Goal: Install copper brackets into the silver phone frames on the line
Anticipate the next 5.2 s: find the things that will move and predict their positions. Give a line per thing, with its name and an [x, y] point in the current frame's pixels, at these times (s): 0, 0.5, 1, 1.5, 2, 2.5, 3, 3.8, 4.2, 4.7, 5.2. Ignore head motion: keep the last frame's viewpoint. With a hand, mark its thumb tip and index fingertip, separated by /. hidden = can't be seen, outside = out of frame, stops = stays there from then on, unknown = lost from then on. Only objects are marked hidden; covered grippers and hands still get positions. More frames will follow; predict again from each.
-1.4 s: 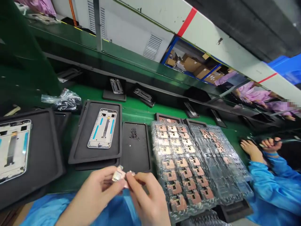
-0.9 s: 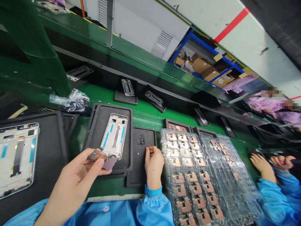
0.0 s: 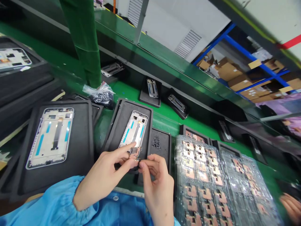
copper bracket: [135, 156] [134, 158] [133, 159] [132, 158] [132, 157] [132, 158] [200, 151] [141, 120] [141, 123] hidden hidden
black tray with silver phone frame: [132, 130] [132, 130] [132, 130] [132, 130] [132, 130] [132, 130] [132, 130] [132, 130] [132, 130] [131, 139] [121, 131]
left hand: [137, 157]/[136, 142] [135, 157]/[138, 145] [136, 157]/[137, 144] [136, 156]/[137, 143] [134, 155]/[136, 144] [137, 155]/[137, 147] [146, 133]/[151, 126] [124, 151]/[147, 135] [123, 151]/[144, 133] [110, 136]/[112, 128] [97, 123]/[100, 115]
right hand: [144, 163]/[147, 160] [140, 162]/[145, 161] [141, 164]/[144, 163] [140, 163]/[143, 162] [142, 161]/[144, 162] [144, 161]/[148, 159] [204, 160]/[201, 146] [139, 119]/[134, 117] [140, 120]/[134, 117] [164, 116]/[158, 108] [142, 90]/[144, 91]

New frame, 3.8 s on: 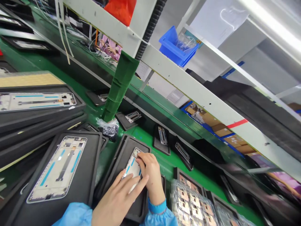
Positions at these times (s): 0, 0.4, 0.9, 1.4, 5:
black tray with silver phone frame: [129, 173] [129, 173] [128, 176] [124, 167] [186, 158]
left hand: [123, 192]/[148, 176] [121, 191]/[146, 173] [113, 172]/[114, 162] [109, 158]/[109, 149] outside
right hand: [139, 157]/[135, 154] [138, 157]/[134, 154] [160, 157]/[156, 148] [142, 128]/[143, 129] outside

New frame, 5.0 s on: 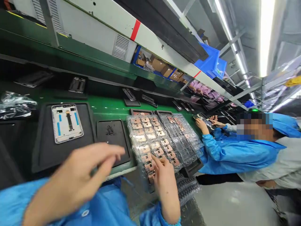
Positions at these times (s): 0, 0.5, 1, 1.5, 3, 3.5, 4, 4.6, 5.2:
copper bracket: [153, 168] [147, 158] [61, 150] [63, 146] [71, 152] [70, 151] [69, 150] [83, 143] [116, 104]
left hand: [110, 158]/[118, 151] [99, 187]/[107, 182] [56, 143]/[59, 148] [59, 140]/[64, 147] [78, 147]/[69, 158] [73, 143]/[62, 156] [70, 138]/[59, 154] [76, 134]/[76, 145] [72, 145]/[76, 139]
right hand: [157, 166]/[149, 155] [151, 158]/[149, 157] [126, 132]/[124, 132] [124, 129]/[121, 132] [84, 139]/[78, 143] [82, 139]/[76, 144] [85, 138]/[77, 140] [87, 149]/[94, 136] [123, 102]/[119, 101]

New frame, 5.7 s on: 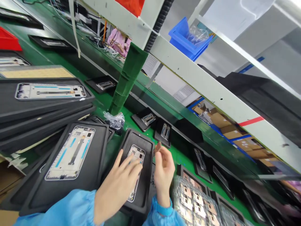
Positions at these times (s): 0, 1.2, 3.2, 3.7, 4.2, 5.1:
copper bracket: hidden hidden hidden hidden outside [137, 216]
black tray with silver phone frame: [133, 169] [133, 169] [165, 134] [184, 150] stops
left hand: [136, 173]/[141, 167] [132, 184]/[148, 175] [153, 109]/[150, 106] unknown
right hand: [158, 152]/[156, 146] [136, 155]/[130, 148] [169, 144]/[170, 145] [142, 190]/[143, 184] outside outside

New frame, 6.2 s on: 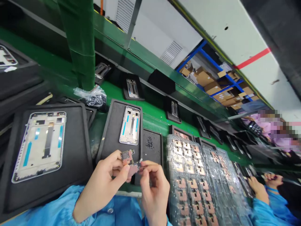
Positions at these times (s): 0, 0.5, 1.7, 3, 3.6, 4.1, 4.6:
copper bracket: [130, 163] [129, 164] [129, 171] [133, 170] [169, 155] [183, 138] [152, 109]
black tray with silver phone frame: [124, 131] [124, 131] [124, 131] [124, 131] [124, 131] [124, 137] [127, 136]
left hand: [131, 163]/[129, 168] [130, 165]/[129, 167] [131, 169]/[126, 176] [137, 168]/[132, 177] [197, 183]/[180, 186] [139, 123]/[138, 115] [130, 137]/[144, 125]
right hand: [148, 167]/[145, 171] [140, 172]/[145, 173] [138, 174]/[143, 174] [140, 171]/[149, 175] [164, 167]/[173, 162] [206, 147]/[197, 138] [155, 112]/[154, 108]

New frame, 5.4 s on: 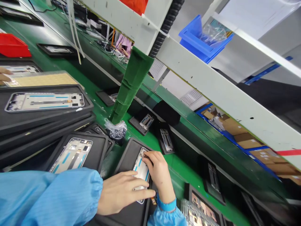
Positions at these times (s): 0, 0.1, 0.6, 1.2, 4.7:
left hand: [132, 195]/[153, 194] [131, 194]/[154, 193] [127, 193]/[154, 186] [128, 191]/[153, 180] unknown
right hand: [145, 157]/[142, 154] [145, 156]/[142, 154] [144, 156]/[142, 154] [145, 156]/[141, 154] outside

